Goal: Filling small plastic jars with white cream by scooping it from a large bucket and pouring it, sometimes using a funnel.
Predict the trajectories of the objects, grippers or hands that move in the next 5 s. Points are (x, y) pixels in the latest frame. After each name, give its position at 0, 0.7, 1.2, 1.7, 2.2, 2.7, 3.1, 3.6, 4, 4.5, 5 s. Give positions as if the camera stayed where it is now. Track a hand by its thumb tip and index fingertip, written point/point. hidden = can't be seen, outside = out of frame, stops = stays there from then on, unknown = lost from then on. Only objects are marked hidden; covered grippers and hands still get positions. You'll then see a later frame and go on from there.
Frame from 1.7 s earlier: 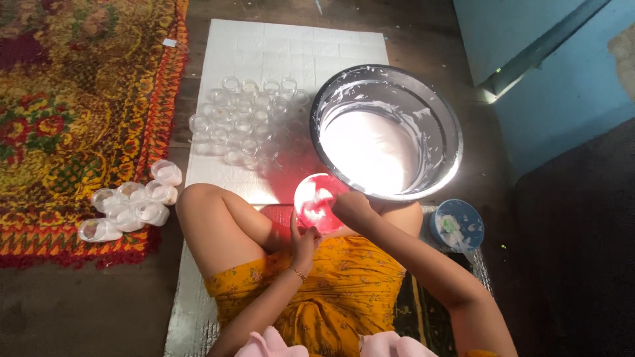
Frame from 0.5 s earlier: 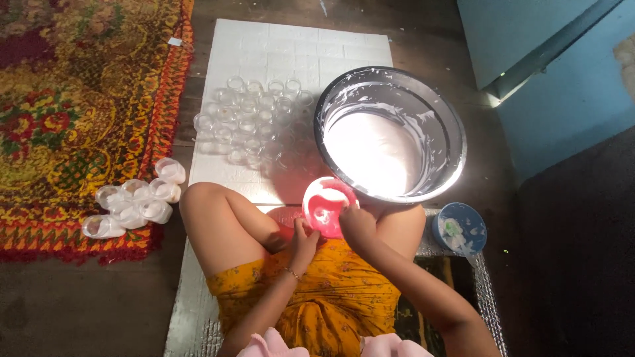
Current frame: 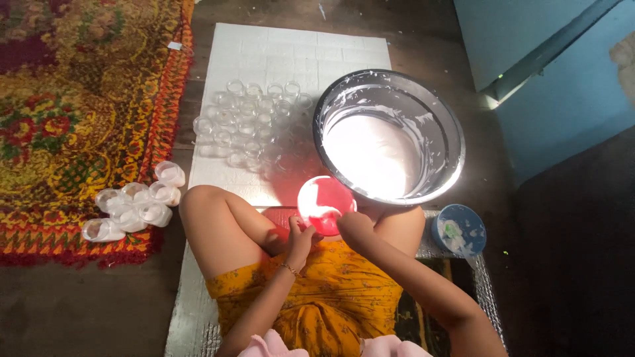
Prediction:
pink plastic funnel: (325, 205) (324, 204) (327, 205) (323, 205) (313, 198) (304, 197) (301, 195) (298, 197) (296, 192) (300, 195) (429, 187)
pink plastic spoon: (330, 215) (329, 199) (330, 216) (334, 190) (349, 202) (338, 210) (352, 204) (353, 204) (353, 207) (383, 203) (481, 240)
left hand: (316, 227)/(307, 222) (310, 224)/(301, 218) (312, 226)/(302, 220) (308, 225)/(301, 224) (297, 220)/(291, 220) (286, 218)/(282, 216) (286, 222)/(279, 218) (282, 223)/(274, 221) (281, 219)/(271, 217) (282, 220)/(272, 218) (399, 208)/(387, 199)
right hand: (352, 224)/(346, 220) (347, 216)/(341, 213) (347, 224)/(343, 223) (348, 217)/(345, 205) (367, 236)/(366, 215) (356, 243)/(354, 221) (365, 238)/(365, 216) (369, 236)/(368, 216) (368, 236)/(367, 217) (394, 228)/(390, 219) (469, 254)/(474, 247)

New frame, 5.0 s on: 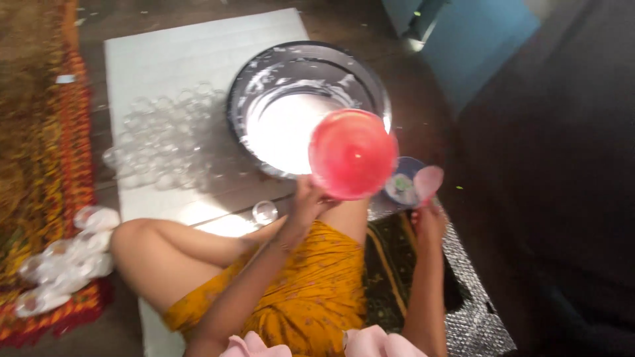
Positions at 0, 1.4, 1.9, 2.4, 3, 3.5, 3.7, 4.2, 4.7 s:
pink plastic funnel: (352, 155) (416, 183) (416, 183) (416, 183) (416, 183) (416, 183) (415, 187) (433, 176) (435, 166)
pink plastic spoon: (427, 188) (376, 196) stops
small clear plastic jar: (264, 212) (246, 232) (142, 231) (95, 295) (97, 288) stops
small clear plastic jar: hidden hidden hidden hidden (247, 197) (243, 218) stops
left hand: (329, 184)/(318, 178) (273, 220)/(271, 212) (155, 229)/(136, 223) (114, 292)/(86, 292) (104, 293)/(47, 300) (143, 249)/(96, 250) (157, 248)/(119, 245) (166, 253)/(141, 253) (165, 252)/(141, 256)
right hand: (419, 205)/(423, 196) (443, 214)/(462, 222) unknown

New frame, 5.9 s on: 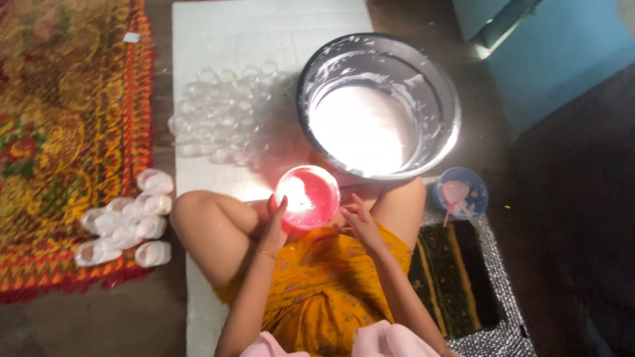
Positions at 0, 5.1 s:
pink plastic funnel: (308, 197) (315, 209)
pink plastic spoon: (453, 198) (327, 129)
left hand: (288, 190)/(272, 192) (285, 246)/(297, 240)
right hand: (346, 208)/(356, 193) (344, 147)/(340, 150)

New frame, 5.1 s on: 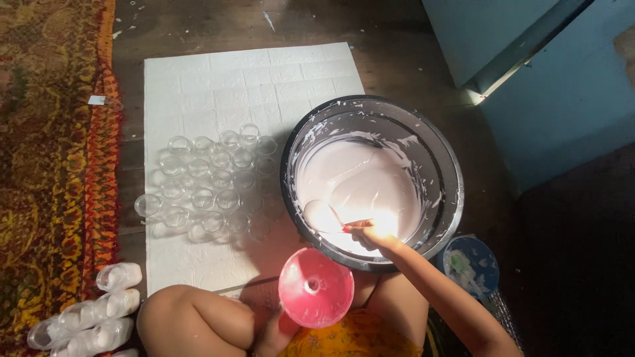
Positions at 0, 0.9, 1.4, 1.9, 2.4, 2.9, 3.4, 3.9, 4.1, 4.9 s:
pink plastic funnel: (316, 288) (323, 284) (329, 290) (331, 289) (332, 285) (335, 286) (335, 284) (332, 290) (334, 287) (338, 284)
pink plastic spoon: (329, 220) (338, 288) (342, 305) (340, 288) (342, 283) (347, 278) (342, 271) (336, 289) (340, 270) (340, 273)
left hand: (284, 342)/(296, 327) (333, 334)/(291, 289) (333, 322)/(294, 292) (335, 324)/(298, 289) (338, 321)/(304, 287) (339, 324)/(311, 287) stops
right hand: (348, 228)/(343, 229) (366, 308)/(359, 294) (377, 342)/(368, 320) (366, 341)/(367, 325) (363, 308)/(365, 297) (372, 299)/(372, 294) (371, 295)/(367, 284) (373, 314)/(378, 309) (373, 296)/(369, 287) (372, 305)/(367, 295)

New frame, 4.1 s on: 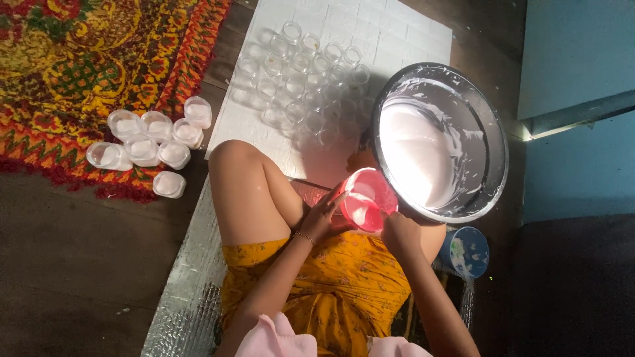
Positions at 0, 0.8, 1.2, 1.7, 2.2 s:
right hand: (388, 227)/(387, 220) (386, 232)/(386, 222) (395, 240)/(385, 221) (374, 242)/(376, 213) (383, 233)/(384, 220)

